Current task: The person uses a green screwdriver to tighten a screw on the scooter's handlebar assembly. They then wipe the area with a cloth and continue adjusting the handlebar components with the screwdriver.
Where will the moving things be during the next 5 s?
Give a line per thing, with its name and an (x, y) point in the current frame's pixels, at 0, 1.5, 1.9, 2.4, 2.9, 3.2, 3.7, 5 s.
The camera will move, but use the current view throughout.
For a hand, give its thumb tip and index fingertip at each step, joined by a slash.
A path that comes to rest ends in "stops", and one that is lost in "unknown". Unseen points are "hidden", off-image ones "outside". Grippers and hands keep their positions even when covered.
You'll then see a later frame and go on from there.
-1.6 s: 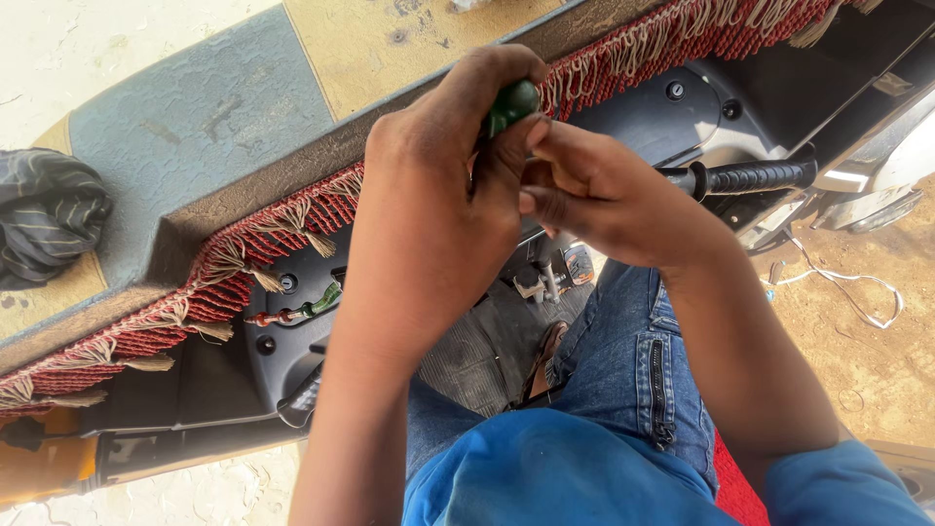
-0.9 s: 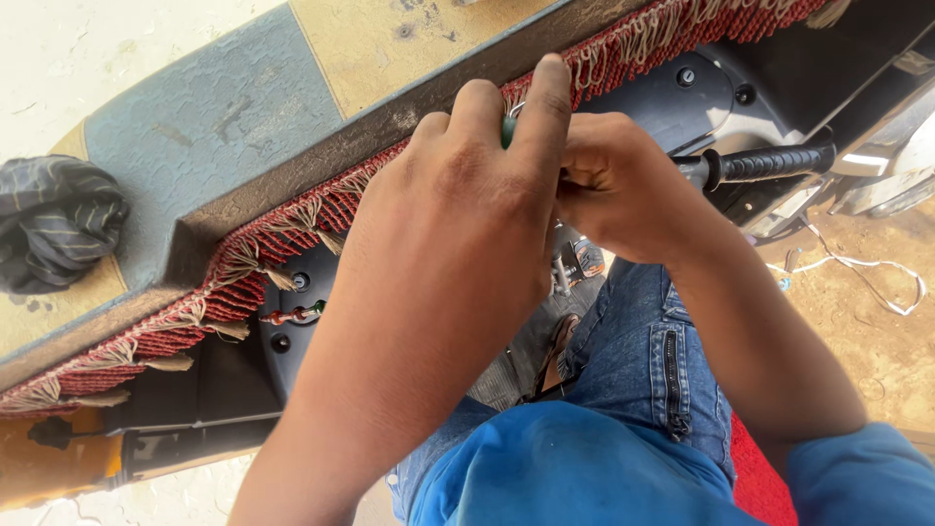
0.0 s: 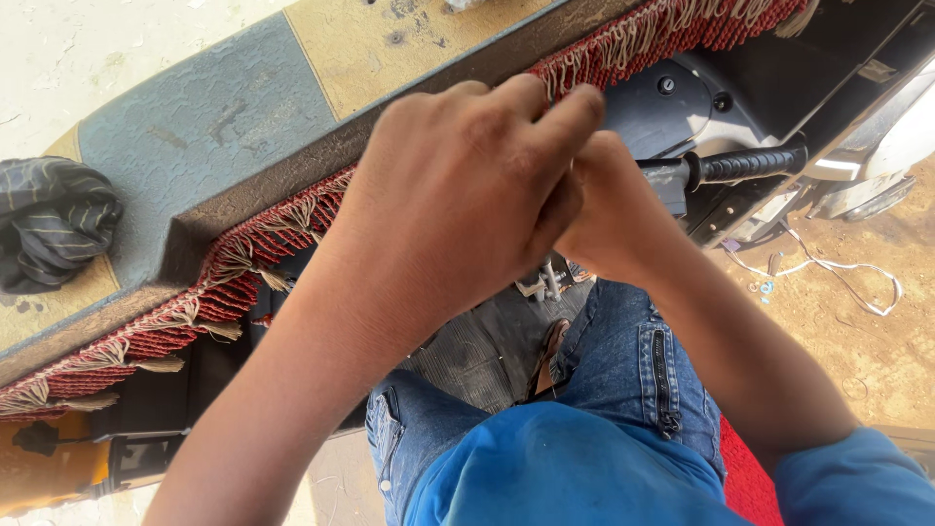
left hand: (577, 188)/(583, 87) (551, 157)/(537, 106) (572, 118)/(543, 87) (593, 57)/(589, 121) (579, 44)/(592, 87) (529, 49)/(540, 109) (591, 67)/(559, 144) (480, 72)/(495, 86)
right hand: (522, 197)/(522, 183) (520, 194)/(537, 192) (487, 209)/(510, 183) (662, 145)/(639, 168) (518, 210)/(517, 191) (503, 227)/(514, 200) (513, 212)/(524, 203) (476, 211)/(479, 180)

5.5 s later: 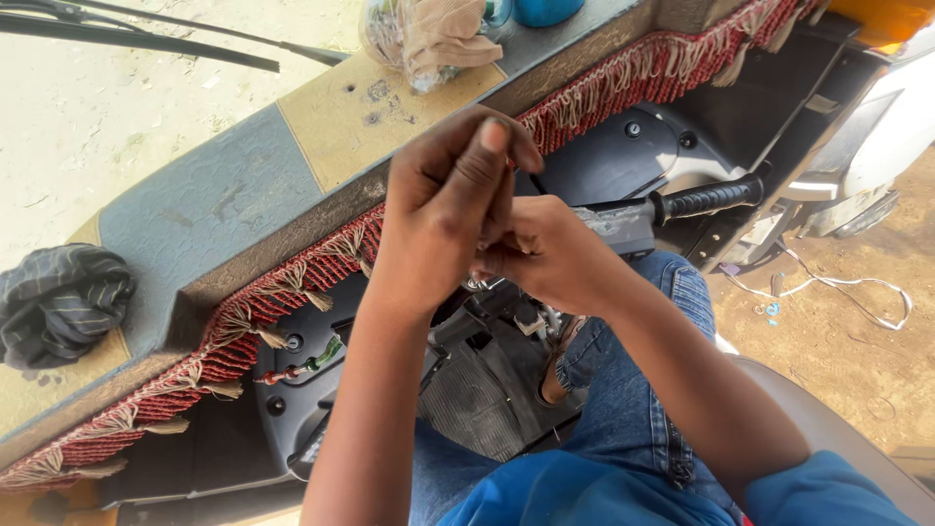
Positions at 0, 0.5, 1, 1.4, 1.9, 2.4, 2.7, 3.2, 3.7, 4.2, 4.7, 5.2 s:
green-handled screwdriver: hidden hidden hidden hidden hidden hidden hidden hidden (392, 280) (384, 250) (380, 242) hidden
left hand: (496, 129)/(524, 171) (449, 102)/(468, 125) (505, 143)/(505, 123) (575, 194)/(597, 180) (473, 113)/(481, 98) (511, 117)/(535, 102) (550, 224)/(579, 229) (480, 187)/(527, 186) (272, 181)/(311, 160) (259, 173)/(296, 153) (252, 163)/(291, 143) (385, 141)/(402, 123)
right hand: (473, 262)/(479, 253) (477, 255)/(489, 234) (481, 267)/(480, 240) (482, 264)/(489, 229) (461, 248)/(474, 235) (497, 262)/(493, 251) (534, 327)/(520, 277) (549, 371)/(525, 320) (582, 188)/(593, 146) (586, 187)/(587, 164) stops

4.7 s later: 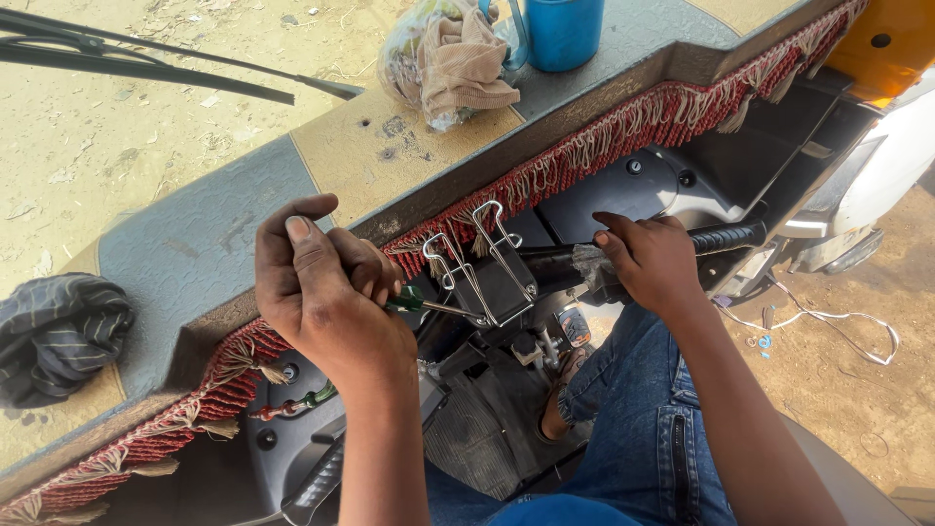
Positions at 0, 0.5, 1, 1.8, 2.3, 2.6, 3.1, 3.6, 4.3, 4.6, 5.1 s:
left hand: (291, 225)/(329, 206) (424, 210)/(438, 192) (494, 187)/(501, 167) (429, 220)/(416, 165) (462, 216)/(478, 220) (463, 197)/(492, 202) (459, 206)/(463, 192) (526, 181)/(533, 195) (481, 219)/(489, 186) (449, 188)/(465, 175) (507, 169)/(537, 188)
right hand: (598, 233)/(597, 216) (595, 234)/(596, 220) (592, 295)/(538, 256) (417, 229)/(396, 290) (456, 178)/(403, 195) (491, 149)/(409, 160) (472, 297)/(458, 241) (489, 303)/(498, 292) (486, 262)/(492, 216) (471, 271)/(486, 227) (473, 286)/(478, 273)

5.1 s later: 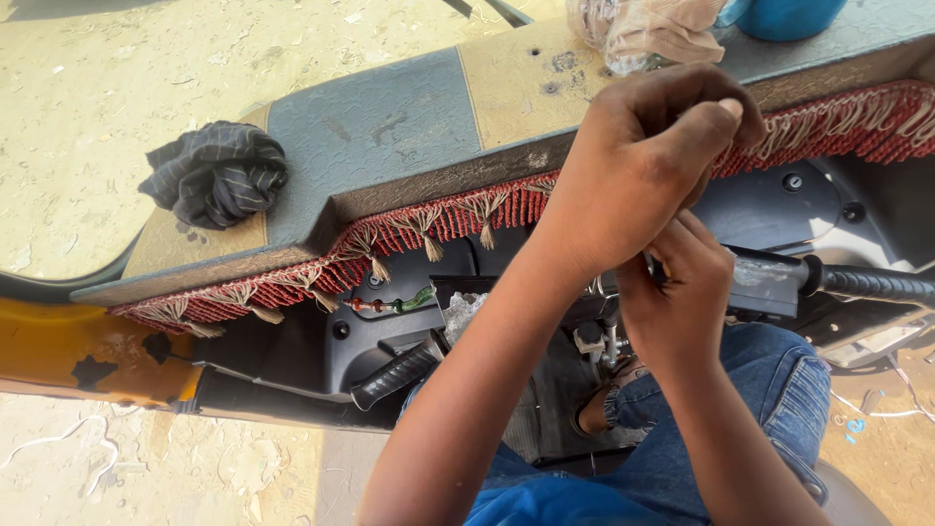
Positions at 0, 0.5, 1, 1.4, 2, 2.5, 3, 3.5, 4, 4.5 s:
green-handled screwdriver: hidden hidden hidden hidden hidden (595, 222) (386, 309) (548, 390) (787, 334) (797, 318)
left hand: (723, 113)/(744, 144) (705, 128)/(734, 111) (722, 165)/(739, 174) (750, 133)/(772, 175) (673, 94)/(695, 103) (646, 85)/(665, 113) (213, 232)/(275, 265) (446, 284)/(472, 275) (594, 234)/(605, 235) (592, 236)/(604, 228)
right hand: (609, 238)/(618, 227) (627, 267)/(635, 242) (625, 267)/(643, 244) (611, 254)/(630, 236) (606, 261)/(624, 229) (609, 276)/(607, 220) (683, 343)/(647, 326) (619, 428)/(609, 464) (785, 401)/(735, 413) (784, 387)/(737, 399)

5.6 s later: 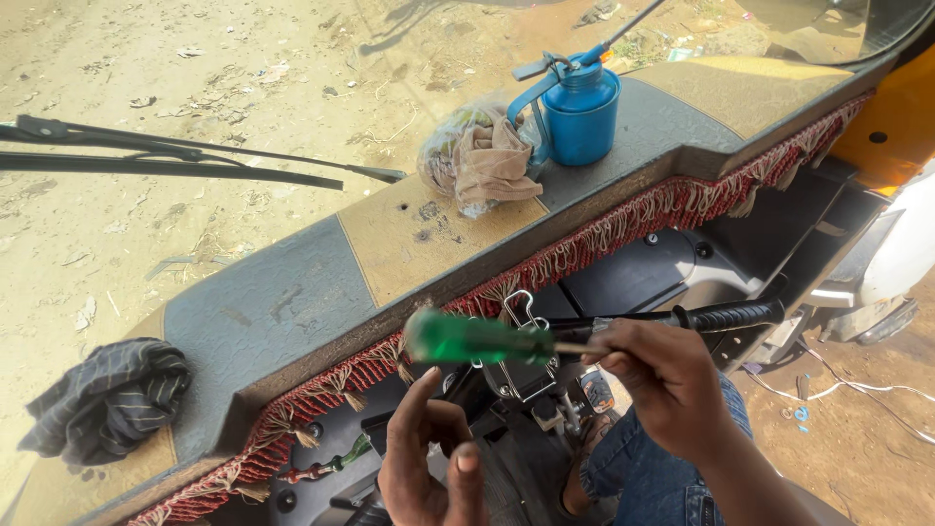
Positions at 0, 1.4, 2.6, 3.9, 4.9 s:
green-handled screwdriver: (519, 345) (327, 297) stops
dark striped cloth: (111, 400) (111, 400) (136, 346) (566, 497) (522, 474)
plastic bag with beige rag: (481, 158) (479, 157) (480, 162) (483, 182) (483, 182)
left hand: (466, 434)/(431, 383) (314, 267)/(316, 239) (159, 347)/(122, 342) (571, 502)/(561, 452) (515, 461)/(508, 449)
right hand: (601, 361)/(593, 349) (513, 120)/(509, 97) (529, 167)/(521, 94) (580, 512)/(565, 472) (591, 459)/(581, 396)

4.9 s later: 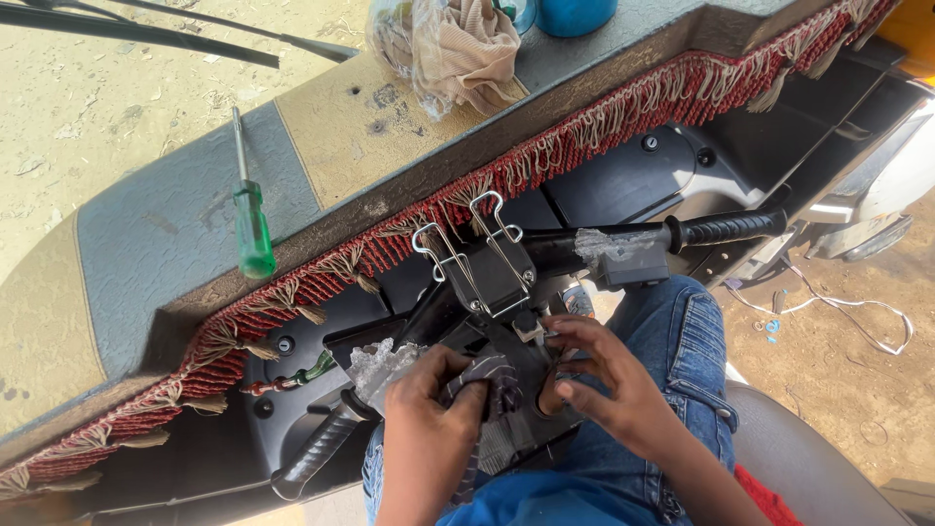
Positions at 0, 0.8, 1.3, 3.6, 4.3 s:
dark striped cloth: (485, 397) (502, 408) (518, 401) (89, 191) (90, 200)
left hand: (478, 384)/(472, 372) (466, 396)/(452, 384) (448, 356)/(431, 328) (68, 311)/(84, 317) (79, 278)/(74, 276)
right hand: (560, 381)/(555, 318) (543, 434)/(535, 407) (605, 358)/(567, 328) (103, 301)/(100, 252) (109, 317)/(126, 217)

